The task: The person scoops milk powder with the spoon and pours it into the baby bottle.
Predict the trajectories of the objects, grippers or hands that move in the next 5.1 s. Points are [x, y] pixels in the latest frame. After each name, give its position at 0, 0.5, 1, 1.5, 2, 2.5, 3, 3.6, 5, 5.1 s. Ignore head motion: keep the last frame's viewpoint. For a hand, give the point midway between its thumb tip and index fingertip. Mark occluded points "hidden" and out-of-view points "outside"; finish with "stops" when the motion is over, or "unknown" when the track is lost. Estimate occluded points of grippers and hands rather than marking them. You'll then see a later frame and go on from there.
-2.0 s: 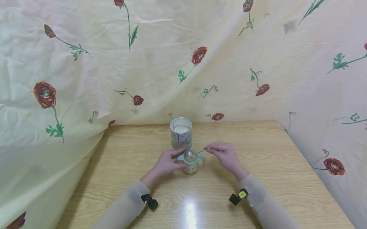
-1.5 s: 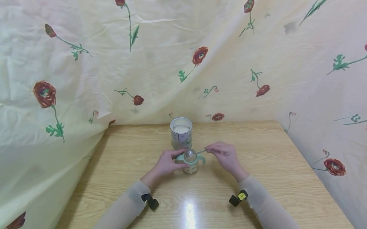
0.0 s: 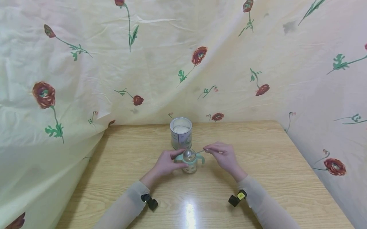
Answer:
small metal spoon: [197, 153] [197, 152] [198, 150] [201, 148] [202, 147] [201, 138] [197, 127] [189, 125] [186, 129] [185, 129]
left hand: [193, 157] [193, 157] [194, 156] [189, 152] [181, 144] [177, 137] [180, 133] [179, 128] [183, 127] [183, 127]
right hand: [212, 150] [212, 149] [214, 145] [217, 142] [218, 140] [218, 132] [213, 122] [201, 120] [189, 129] [189, 129]

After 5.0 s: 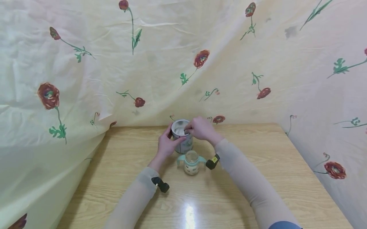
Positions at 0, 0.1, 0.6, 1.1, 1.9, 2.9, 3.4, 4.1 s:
small metal spoon: [187, 131] [187, 131] [187, 130] [191, 127] [192, 125] [193, 128] stops
right hand: [191, 131] [190, 131] [194, 125] [204, 123] [206, 122] [208, 124] stops

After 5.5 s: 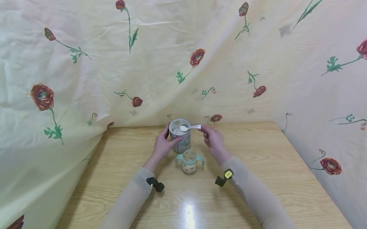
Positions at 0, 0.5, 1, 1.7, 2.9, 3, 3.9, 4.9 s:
small metal spoon: [191, 127] [193, 131] [197, 140] [196, 148] [197, 152] stops
left hand: [181, 129] [176, 133] [177, 143] [192, 155] stops
right hand: [207, 126] [210, 129] [212, 137] [212, 143] [212, 150] stops

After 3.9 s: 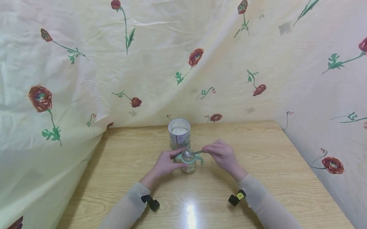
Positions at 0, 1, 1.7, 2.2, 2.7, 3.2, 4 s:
small metal spoon: [195, 153] [195, 153] [196, 150] [198, 146] [196, 124] [188, 120] [183, 128]
right hand: [210, 150] [210, 151] [211, 146] [213, 139] [211, 119] [200, 115] [188, 126]

